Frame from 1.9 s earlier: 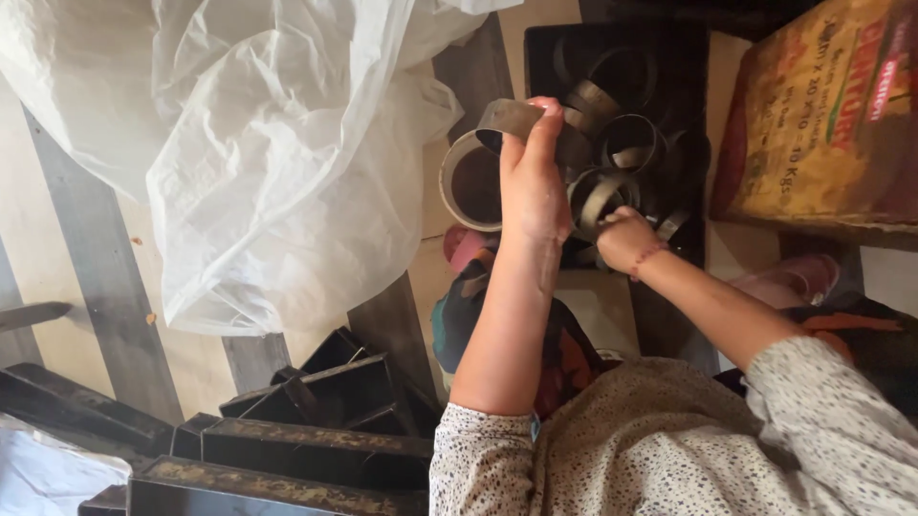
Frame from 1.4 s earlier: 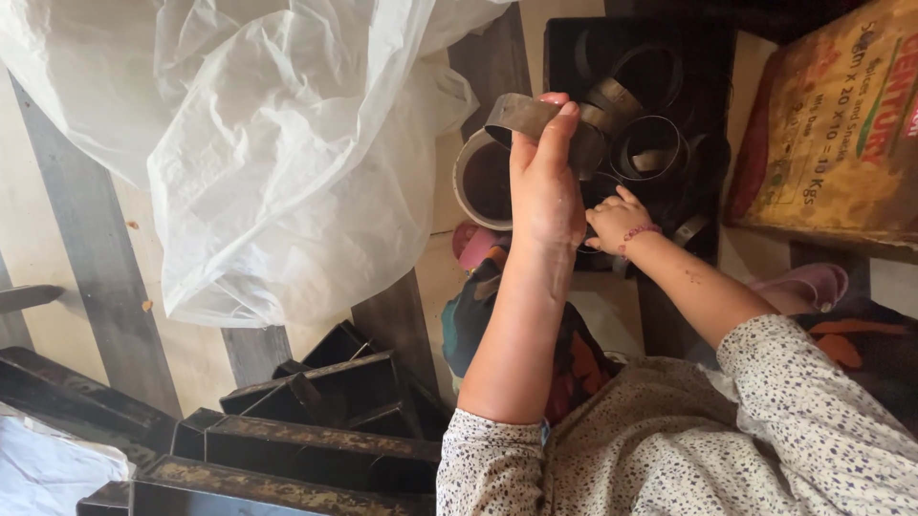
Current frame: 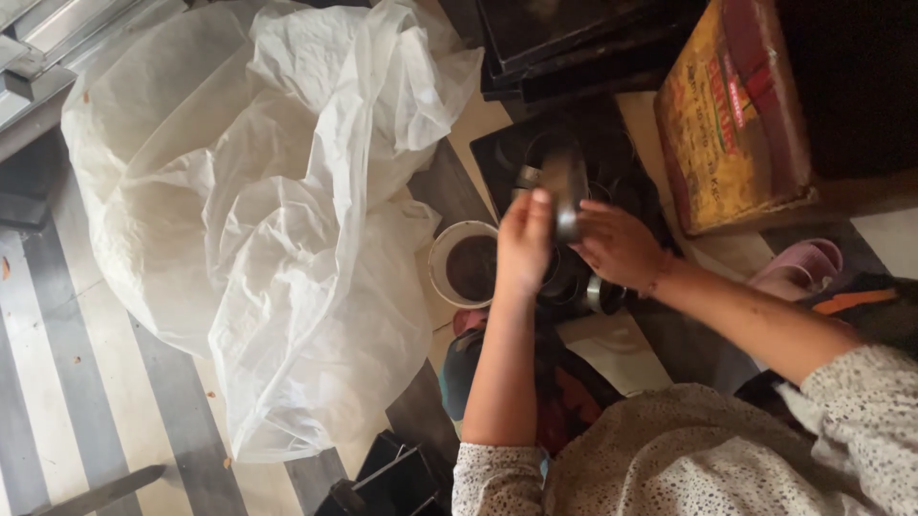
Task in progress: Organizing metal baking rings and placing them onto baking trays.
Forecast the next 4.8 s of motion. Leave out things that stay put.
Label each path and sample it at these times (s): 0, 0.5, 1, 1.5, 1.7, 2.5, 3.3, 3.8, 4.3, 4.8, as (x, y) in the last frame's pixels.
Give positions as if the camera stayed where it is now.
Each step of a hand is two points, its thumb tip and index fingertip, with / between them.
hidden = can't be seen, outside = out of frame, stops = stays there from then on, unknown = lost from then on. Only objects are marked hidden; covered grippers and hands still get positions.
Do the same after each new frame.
small stack of metal baking rings: (564, 193) (568, 195) (570, 205) (562, 213) (591, 194) (590, 172) (577, 180) stops
left hand: (538, 193)/(557, 206) (562, 198)/(571, 219) (570, 200)/(575, 220) (564, 199)/(575, 213) (562, 206)/(554, 210) (507, 199)/(504, 189) (364, 315)/(376, 300) (376, 301)/(389, 290) (396, 264)/(414, 239) (565, 331)/(523, 264)
right hand: (574, 245)/(571, 235) (572, 252)/(574, 248) (570, 273)/(565, 263) (571, 269)/(564, 258) (595, 246)/(600, 231) (605, 195)/(604, 178) (489, 302)/(482, 284) (493, 316)/(486, 315) (475, 269)/(459, 270) (532, 291)/(498, 246)

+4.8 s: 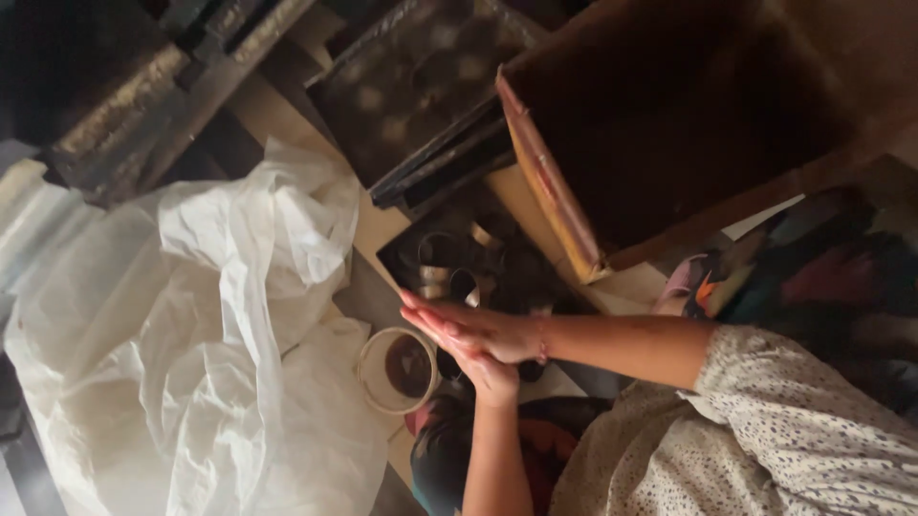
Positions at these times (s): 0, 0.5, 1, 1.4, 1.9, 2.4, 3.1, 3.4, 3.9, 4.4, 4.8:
large stack of metal baking rings: hidden hidden hidden hidden hidden hidden (600, 147) (628, 101) (524, 264) (508, 278) (523, 264)
left hand: (477, 357)/(424, 315) (528, 301)/(506, 265) (572, 105)/(590, 114) (603, 95)/(607, 113) (572, 94)/(574, 113) (568, 101)/(569, 125) (557, 103)/(558, 129) (571, 83)/(577, 100) (456, 245)/(512, 226) (418, 297)/(492, 254) (431, 268)/(502, 246)
right hand: (446, 332)/(410, 304) (519, 304)/(499, 326) (611, 134)/(605, 131) (590, 211)/(590, 216) (616, 199)/(615, 202) (620, 150)/(620, 151) (594, 144)/(608, 139) (629, 112)/(632, 99) (545, 208)/(562, 236) (568, 197)/(495, 265) (563, 179)/(515, 235)

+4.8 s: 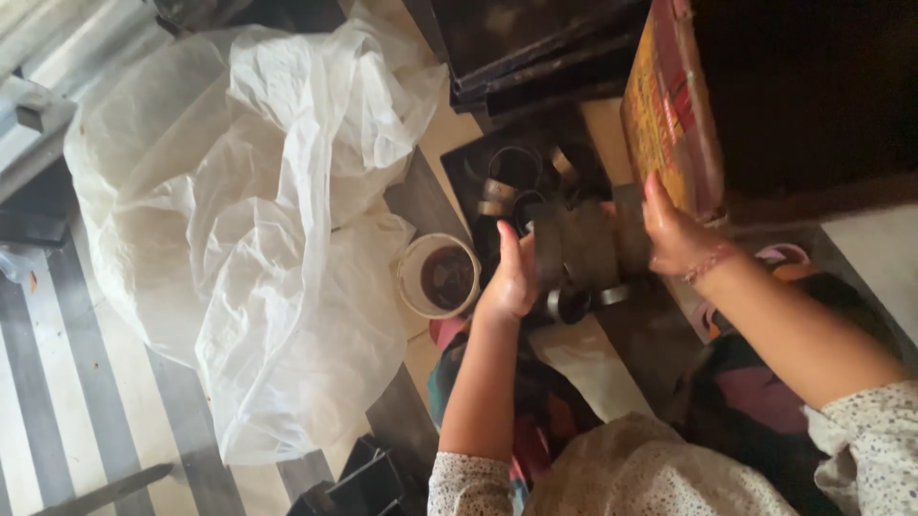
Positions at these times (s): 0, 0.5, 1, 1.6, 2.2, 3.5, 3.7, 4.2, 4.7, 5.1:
large stack of metal baking rings: (585, 244) (553, 243) (555, 261) (571, 225) (543, 193) (566, 199) (559, 212) stops
left hand: (496, 225)/(567, 221) (462, 224)/(522, 219) (461, 245)/(522, 251) (526, 224)/(569, 227) (578, 207)/(574, 197) (570, 199)/(573, 194) (570, 203)/(574, 204) (563, 199)/(565, 200) stops
right hand: (652, 170)/(582, 213) (615, 174)/(556, 216) (610, 188)/(559, 212) (619, 203)/(614, 228) (595, 240)/(603, 211) (610, 250)/(614, 241) (596, 273)/(599, 268) (600, 274)/(598, 261) (600, 247)/(598, 238) (597, 248)/(593, 234)

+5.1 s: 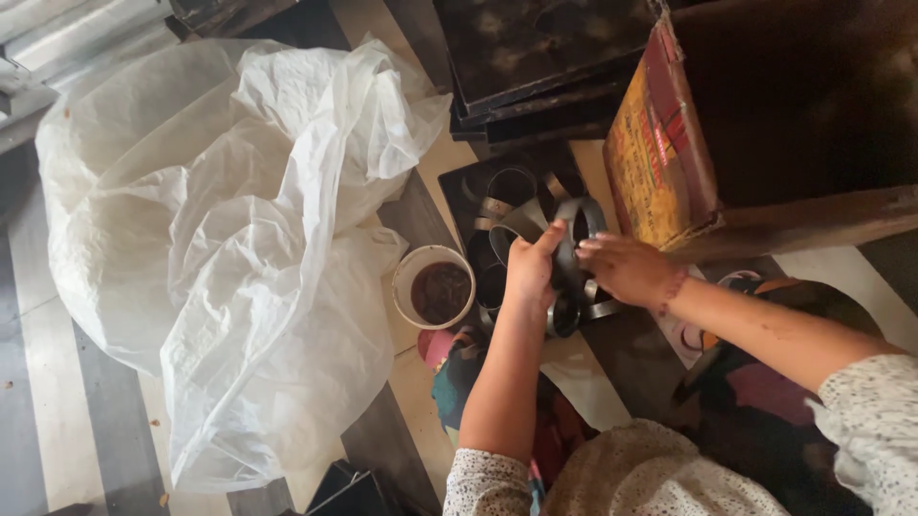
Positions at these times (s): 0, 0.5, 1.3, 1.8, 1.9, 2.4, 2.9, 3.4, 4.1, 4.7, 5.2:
large stack of metal baking rings: (555, 238) (563, 227) (573, 239) (580, 241) (579, 241) (577, 244) (577, 248) (578, 241) (574, 248) (565, 247) (582, 242)
left hand: (560, 222)/(564, 226) (554, 216)/(561, 215) (566, 224)/(570, 221) (572, 229)/(574, 223) (556, 225)/(561, 220) (559, 225)/(566, 219) (556, 220)/(564, 218) (581, 235)/(582, 232) (548, 224)/(556, 225) (566, 230)/(563, 232) (536, 218)/(546, 227)
right hand: (585, 273)/(582, 261) (603, 272)/(599, 261) (588, 285)/(597, 270) (590, 295)/(593, 277) (604, 287)/(596, 275) (595, 293)/(592, 276) (581, 295)/(577, 275) (590, 286)/(593, 282) (579, 291)/(579, 279) (573, 292)/(572, 281) (584, 287)/(577, 267)

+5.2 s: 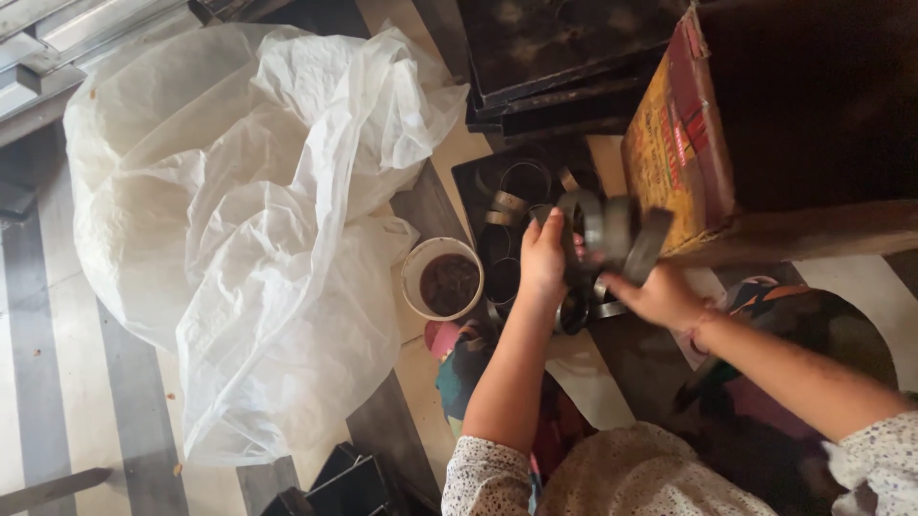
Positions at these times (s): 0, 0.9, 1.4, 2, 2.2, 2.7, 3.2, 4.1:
large stack of metal baking rings: (602, 236) (606, 242) (609, 251) (609, 256) (596, 264) (614, 256) (624, 264) (623, 265)
left hand: (555, 211)/(565, 221) (581, 220)/(582, 221) (587, 229)/(592, 226) (562, 224)/(570, 228) (559, 230)/(571, 232) (610, 291)/(600, 272) (609, 308)/(595, 294) (607, 310)/(599, 295)
right hand: (604, 282)/(597, 262) (595, 287)/(598, 271) (593, 298)/(587, 272) (602, 301)/(599, 279) (584, 310)/(584, 277) (616, 257)/(615, 247) (632, 265)/(617, 267) (655, 242)/(636, 245)

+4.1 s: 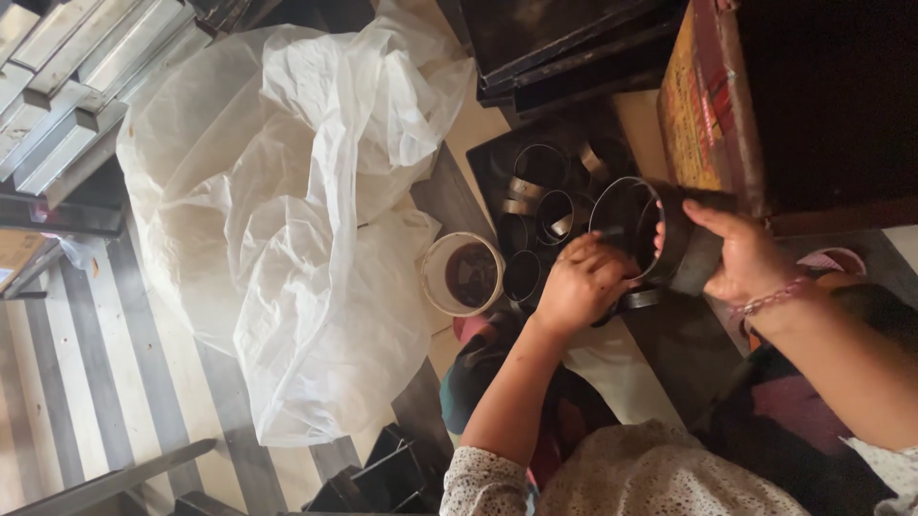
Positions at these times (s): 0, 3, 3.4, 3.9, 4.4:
large stack of metal baking rings: (654, 234) outside hidden hidden hidden
pair of small metal baking rings: hidden hidden (274, 503) (359, 297) (465, 191)
left hand: (636, 284)/(626, 269) (308, 495)/(304, 498) (279, 500)/(280, 513) (375, 293)/(375, 280) (485, 172)/(482, 165)

